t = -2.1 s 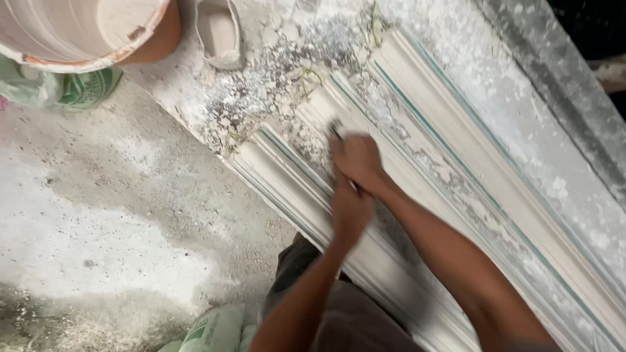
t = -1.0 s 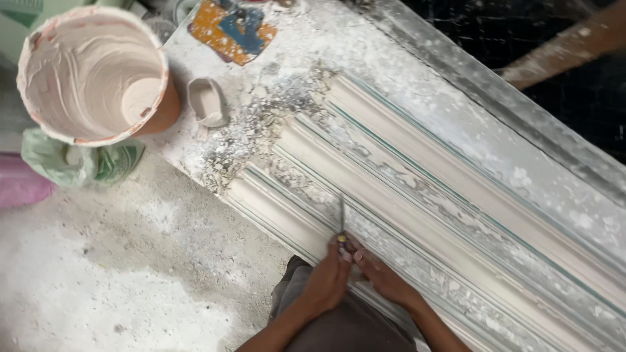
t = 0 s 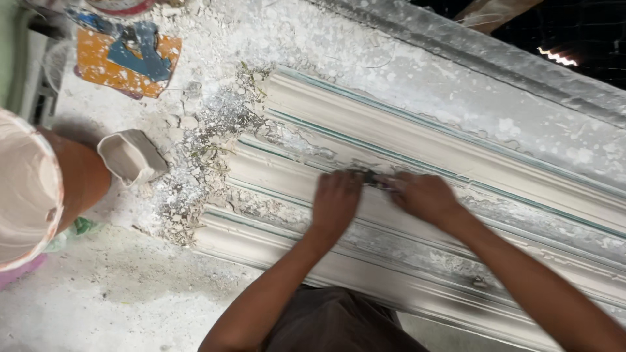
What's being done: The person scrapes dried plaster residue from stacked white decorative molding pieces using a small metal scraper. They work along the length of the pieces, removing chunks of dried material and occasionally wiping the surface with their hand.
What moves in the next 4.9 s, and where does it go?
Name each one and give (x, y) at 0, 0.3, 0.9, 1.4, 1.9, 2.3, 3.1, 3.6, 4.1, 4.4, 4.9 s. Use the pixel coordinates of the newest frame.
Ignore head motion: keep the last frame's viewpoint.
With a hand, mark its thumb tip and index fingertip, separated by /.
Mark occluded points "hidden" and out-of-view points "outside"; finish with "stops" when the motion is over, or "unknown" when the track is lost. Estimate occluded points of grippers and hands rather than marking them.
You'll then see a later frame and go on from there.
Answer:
small metal scraper with purple handle: (375, 180) (319, 154) (324, 145) (322, 160) (501, 208) outside outside outside outside outside outside
left hand: (355, 186)/(359, 175) (301, 164)/(304, 163) (313, 153)/(323, 159) (310, 152)/(327, 152) (491, 208)/(485, 207) outside outside outside outside outside outside
right hand: (395, 194)/(386, 179) (337, 160)/(328, 155) (333, 226)/(329, 193) (488, 276)/(508, 268) (492, 271)/(515, 262) (500, 292)/(516, 280) outside outside outside outside outside

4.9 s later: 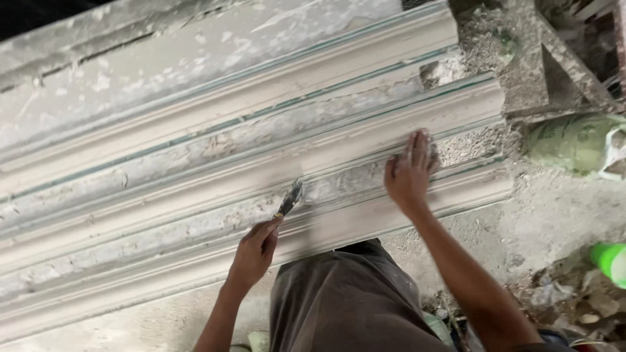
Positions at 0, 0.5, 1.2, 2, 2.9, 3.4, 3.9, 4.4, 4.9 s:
small metal scraper with purple handle: (283, 210) (322, 196) (474, 142) (329, 187) (100, 248) (41, 272) outside outside outside
left hand: (274, 235)/(278, 214) (314, 219)/(324, 203) (464, 164)/(471, 153) (352, 188)/(330, 196) (125, 254)/(113, 257) (65, 272)/(59, 274) outside outside outside
right hand: (392, 155)/(415, 133) (410, 130)/(410, 113) (479, 79)/(468, 76) (336, 169)/(313, 157) (203, 206)/(179, 193) (98, 243)/(68, 237) (101, 237)/(81, 224) outside outside

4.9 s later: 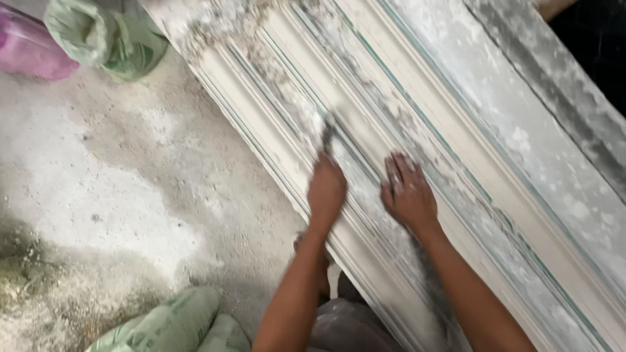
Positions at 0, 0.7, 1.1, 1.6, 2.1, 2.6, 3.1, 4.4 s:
small metal scraper with purple handle: (327, 145) (248, 44) (288, 107) (309, 112) (252, 31) (264, 40) (323, 99) (406, 207)
left hand: (330, 160)/(318, 151) (252, 56)/(247, 52) (282, 99)/(269, 115) (293, 101)/(303, 98) (232, 12)/outside (242, 35)/(246, 35) (297, 83)/(327, 95) (393, 198)/(399, 214)
right hand: (382, 185)/(385, 159) (381, 181)/(385, 161) (285, 135)/(299, 109) (302, 119)/(314, 114) (239, 44)/(257, 38) (331, 187)/(346, 181) (359, 226)/(395, 271) (361, 274)/(407, 295)

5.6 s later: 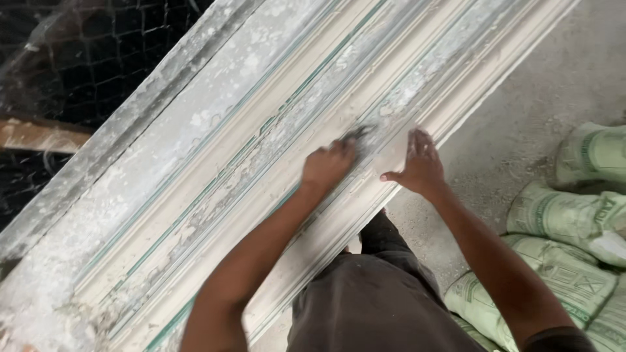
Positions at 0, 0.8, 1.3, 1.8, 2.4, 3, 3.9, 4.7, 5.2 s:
small metal scraper with purple handle: (350, 140) (399, 90) (433, 40) (389, 99) (428, 50) outside outside outside outside
left hand: (339, 159)/(347, 148) (379, 112)/(400, 87) (429, 53)/(424, 46) (381, 115)/(394, 100) (435, 56)/(427, 53) (476, 15)/outside outside outside outside
right hand: (380, 181)/(412, 135) (426, 126)/(431, 99) (476, 52)/(485, 25) (481, 42)/(489, 18) outside outside outside outside outside

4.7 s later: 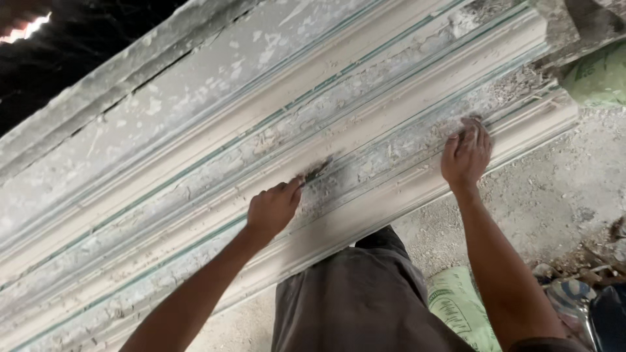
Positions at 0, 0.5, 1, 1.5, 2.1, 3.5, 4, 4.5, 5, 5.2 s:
small metal scraper with purple handle: (303, 178) (311, 165) (309, 167) (310, 172) (329, 158) (511, 51) (547, 41) (590, 7) (317, 271) (263, 334)
left hand: (298, 187)/(299, 176) (304, 180)/(305, 169) (298, 179)/(301, 168) (298, 182)/(301, 172) (322, 167)/(328, 155) (481, 84)/(503, 77) (533, 67)/(545, 50) (566, 40)/(589, 34) (328, 292)/(336, 287) outside/(280, 348)
right hand: (459, 129)/(462, 116) (452, 128)/(455, 115) (446, 127)/(456, 113) (457, 124)/(463, 110) (457, 122)/(465, 106) (531, 94)/(526, 83) (536, 93)/(541, 82) (527, 95)/(530, 80) (502, 109)/(498, 96) (378, 178)/(369, 167)

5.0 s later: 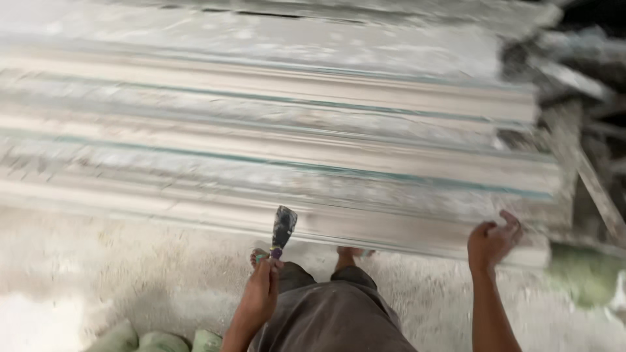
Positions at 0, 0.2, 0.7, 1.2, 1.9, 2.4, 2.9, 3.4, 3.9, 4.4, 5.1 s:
small metal scraper with purple handle: (278, 245) (195, 266) outside outside outside outside outside outside outside outside outside
left hand: (275, 266)/(283, 269) (192, 293)/(200, 288) outside outside outside outside outside outside outside outside outside
right hand: (494, 223)/(497, 211) (374, 208)/(373, 195) (84, 205)/(96, 185) outside outside outside outside outside outside outside outside

